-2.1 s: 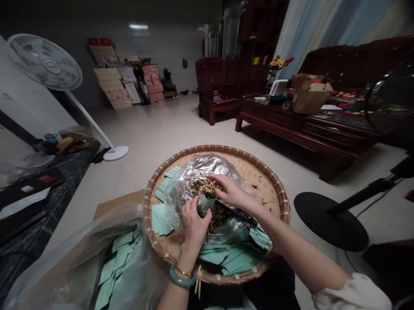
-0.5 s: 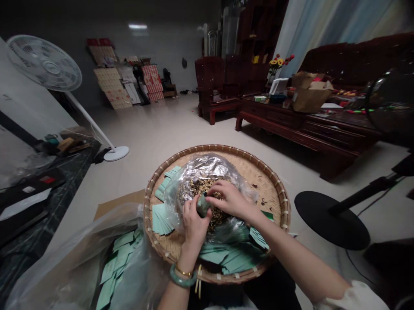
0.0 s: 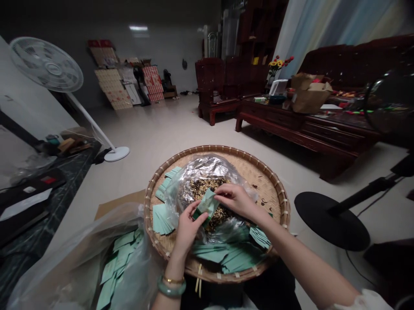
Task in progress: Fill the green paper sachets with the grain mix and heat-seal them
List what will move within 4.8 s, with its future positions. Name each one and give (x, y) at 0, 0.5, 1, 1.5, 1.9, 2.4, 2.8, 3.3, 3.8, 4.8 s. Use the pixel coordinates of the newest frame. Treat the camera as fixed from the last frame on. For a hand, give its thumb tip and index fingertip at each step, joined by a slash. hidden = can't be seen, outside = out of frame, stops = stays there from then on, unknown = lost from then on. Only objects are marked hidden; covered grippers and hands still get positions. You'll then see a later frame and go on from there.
green paper sachet: (206, 205) (207, 215) (209, 214) (214, 212) (211, 218) (212, 216) (215, 216) (212, 218) (210, 221) (218, 230)
black handheld heat sealer: (227, 193) (227, 193) (227, 193) (227, 193) (227, 193) (227, 193) (227, 193) (227, 193) (232, 201) (227, 209)
left hand: (206, 213)/(201, 201) (213, 219)/(210, 210) (211, 223)/(206, 215) (210, 221)/(214, 226) (214, 223)/(213, 217) (215, 220)/(212, 215) (212, 220)/(212, 216) (209, 217)/(210, 212) (216, 218)/(215, 217) (222, 223)/(224, 222)
right hand: (215, 197)/(212, 197) (214, 205)/(213, 208) (219, 207)/(220, 208) (218, 202)/(218, 207) (215, 213)/(223, 224) (216, 210)/(225, 219) (217, 206)/(222, 210) (215, 213)/(219, 212) (227, 204)/(226, 195) (227, 214)/(221, 207)

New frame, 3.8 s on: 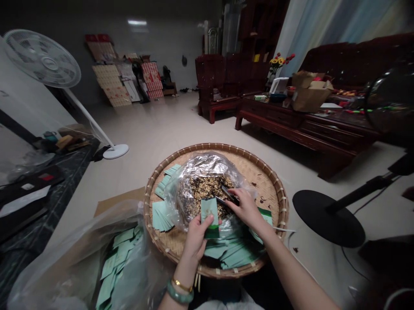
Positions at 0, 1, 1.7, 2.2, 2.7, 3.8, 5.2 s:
green paper sachet: (210, 218) (217, 226) (214, 226) (214, 227) (213, 227) (214, 217) (211, 216)
black handheld heat sealer: (232, 198) (227, 206) (226, 207) (225, 207) (224, 207) (228, 207) (234, 205)
left hand: (216, 215)/(215, 214) (222, 220)/(224, 219) (214, 203)/(213, 202) (213, 204)/(212, 203) (212, 204)/(212, 203) (223, 218)/(220, 216) (216, 219)/(212, 213)
right hand: (226, 202)/(226, 193) (226, 211)/(221, 204) (224, 212)/(218, 205) (222, 213)/(216, 206) (222, 214)/(215, 206) (226, 219)/(223, 204) (224, 207)/(222, 201)

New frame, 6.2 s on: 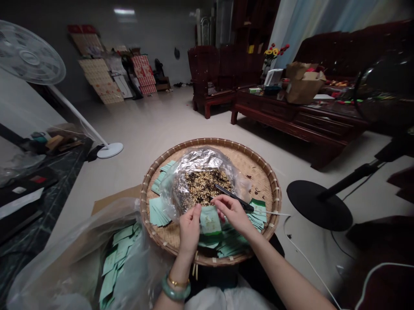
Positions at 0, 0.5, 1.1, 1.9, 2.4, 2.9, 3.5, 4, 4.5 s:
green paper sachet: (210, 224) (210, 228) (209, 229) (130, 256) hidden hidden hidden hidden hidden
green paper sachet: hidden hidden hidden hidden (207, 206) (209, 214) (214, 216) (208, 213) (210, 212)
left hand: (201, 205)/(204, 217) (201, 209)/(205, 215) (206, 217)/(209, 212) (172, 213)/(174, 203) (204, 212)/(197, 202) (203, 208)/(205, 204) (207, 214)/(205, 206) (202, 215)/(204, 210) (200, 211)/(205, 207)
right hand: (213, 202)/(212, 206) (211, 212)/(212, 215) (214, 216)/(212, 215) (211, 251)/(210, 243) (221, 206)/(223, 204) (214, 206)/(207, 193) (216, 206)/(217, 212) (214, 213)/(214, 213) (211, 213)/(210, 213)

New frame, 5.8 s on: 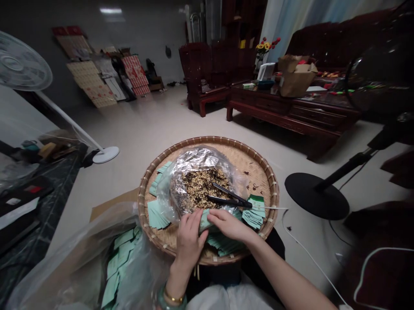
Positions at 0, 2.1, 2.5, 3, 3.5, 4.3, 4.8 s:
green paper sachet: (206, 220) (199, 194) (200, 195) (199, 195) (195, 197) stops
left hand: (203, 227)/(204, 210) (202, 195)/(196, 185) (203, 196)/(197, 185) (202, 196)/(195, 185) (197, 197)/(190, 187) (200, 197)/(192, 186) (201, 199)/(191, 184)
right hand: (204, 216)/(207, 226) (203, 176)/(199, 173) (206, 184)/(199, 184) (205, 174)/(196, 173) (190, 182)/(184, 180) (199, 187)/(193, 185) (200, 197)/(193, 183)

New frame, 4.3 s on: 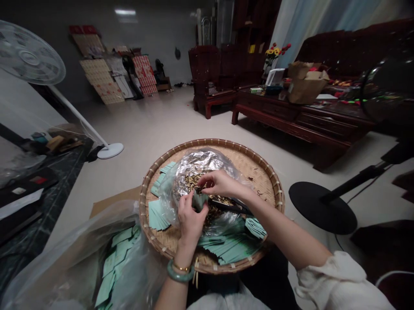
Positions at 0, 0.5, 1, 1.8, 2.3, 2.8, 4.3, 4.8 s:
green paper sachet: (199, 201) (199, 204) (202, 212) (206, 206) (211, 204) (214, 207) (211, 219) (206, 215)
left hand: (203, 202)/(195, 189) (204, 203)/(195, 187) (207, 210)/(201, 200) (207, 219)/(205, 213) (204, 218)/(201, 217) (211, 221)/(207, 211) (215, 222)/(217, 219) (212, 218)/(211, 214)
right hand: (203, 191)/(197, 188) (204, 202)/(197, 186) (209, 204)/(205, 204) (211, 197)/(218, 208) (218, 194)/(219, 206) (216, 205)/(220, 213) (214, 201)/(216, 208) (228, 208)/(226, 192)

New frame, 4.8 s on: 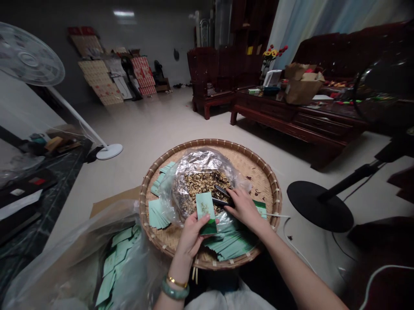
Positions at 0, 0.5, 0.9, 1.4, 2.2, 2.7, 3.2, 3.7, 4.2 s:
green paper sachet: (206, 213) (206, 214) (214, 218) (212, 218) (212, 218) (210, 221) stops
black handheld heat sealer: (230, 200) (233, 190) (224, 199) (223, 198) (224, 198) (221, 201) stops
left hand: (211, 215)/(210, 211) (213, 216)/(211, 212) (221, 220)/(219, 215) (220, 221)/(217, 216) (219, 220)/(216, 216) (209, 199)/(208, 196) (208, 200)/(206, 197) (209, 200)/(206, 196) (215, 212)/(209, 200)
right hand: (227, 206)/(225, 191) (233, 197)/(230, 183) (227, 206)/(221, 196) (224, 203)/(220, 196) (225, 205)/(220, 196) (222, 208)/(217, 201) (219, 209)/(215, 202) (220, 208)/(215, 201) (224, 219)/(216, 199)

